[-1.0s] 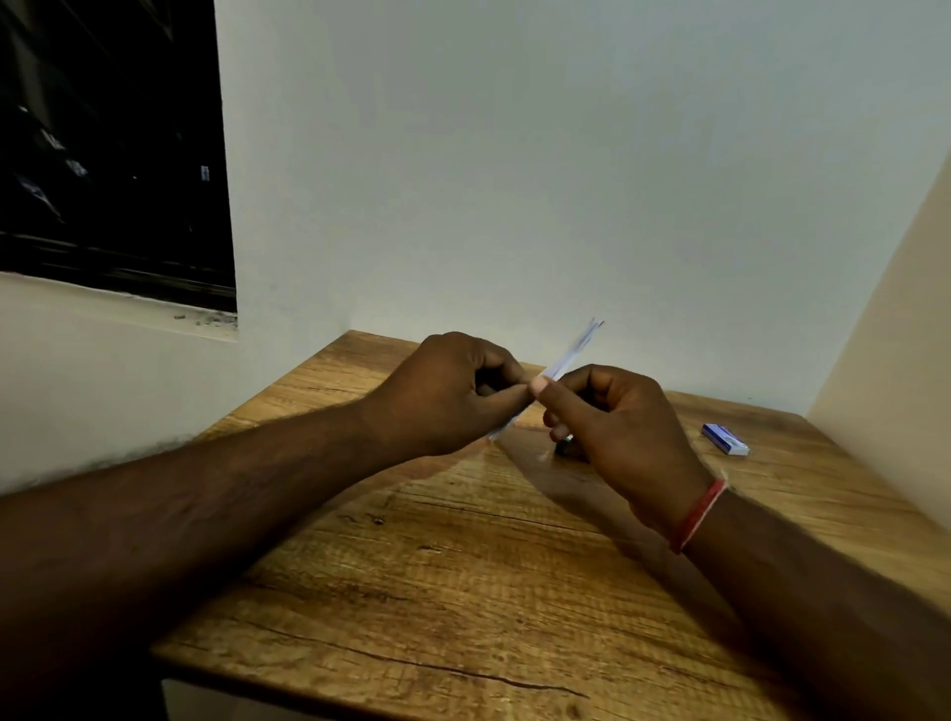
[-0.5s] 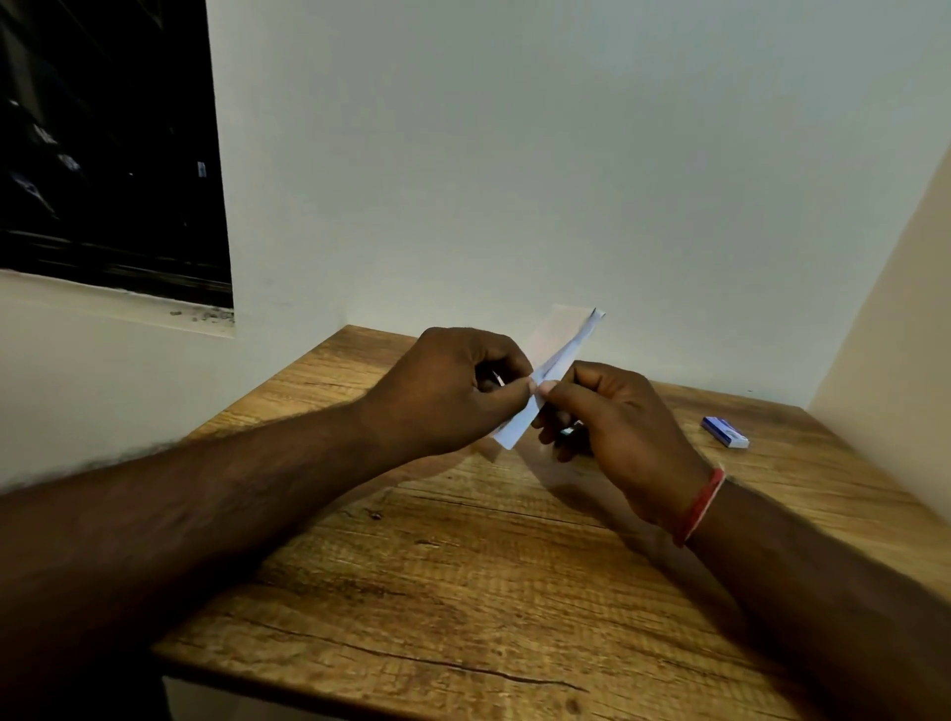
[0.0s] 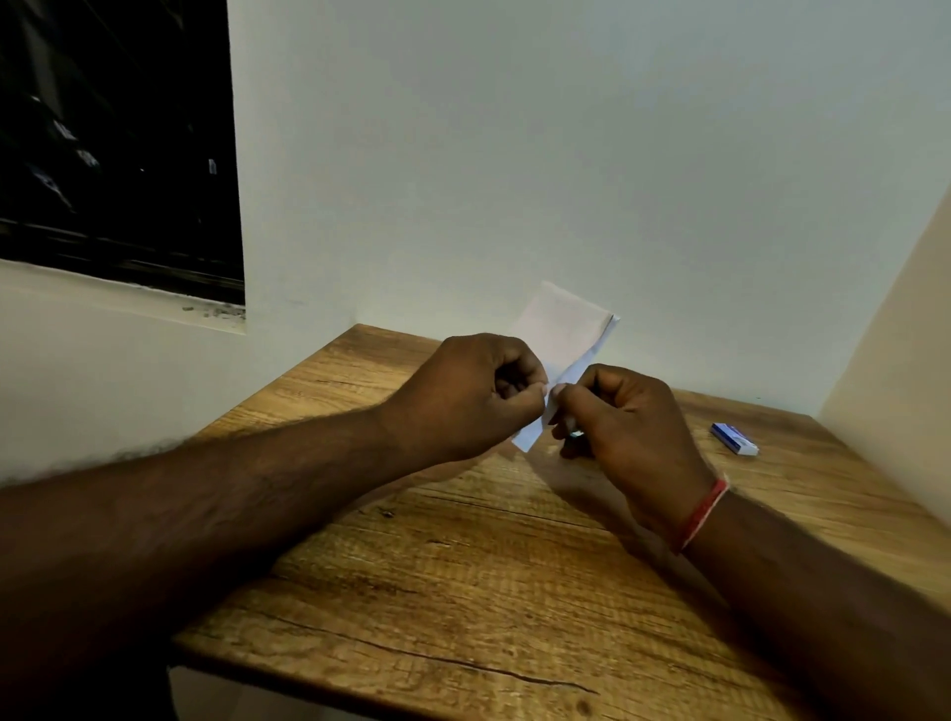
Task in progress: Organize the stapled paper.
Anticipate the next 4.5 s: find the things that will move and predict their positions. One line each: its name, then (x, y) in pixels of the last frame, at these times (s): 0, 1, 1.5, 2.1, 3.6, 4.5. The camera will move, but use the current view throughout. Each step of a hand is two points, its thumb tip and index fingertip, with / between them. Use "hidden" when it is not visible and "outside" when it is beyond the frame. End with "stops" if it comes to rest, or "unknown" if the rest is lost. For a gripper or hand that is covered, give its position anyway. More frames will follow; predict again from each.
folded white stapled paper: (556, 351) (552, 366) (559, 361) (551, 342) (457, 381) (454, 407)
small blue stapler: (575, 437) (575, 437) hidden hidden (586, 439) (670, 427)
left hand: (538, 390)/(537, 397) (522, 371)/(524, 382) (538, 390)/(530, 402) (517, 336)/(518, 350) (429, 361)/(442, 359) (440, 393)/(433, 386)
right hand: (559, 390)/(556, 417) (558, 381)/(548, 397) (549, 388)/(551, 409) (561, 383)/(560, 398) (577, 455)/(591, 427) (661, 430)/(698, 447)

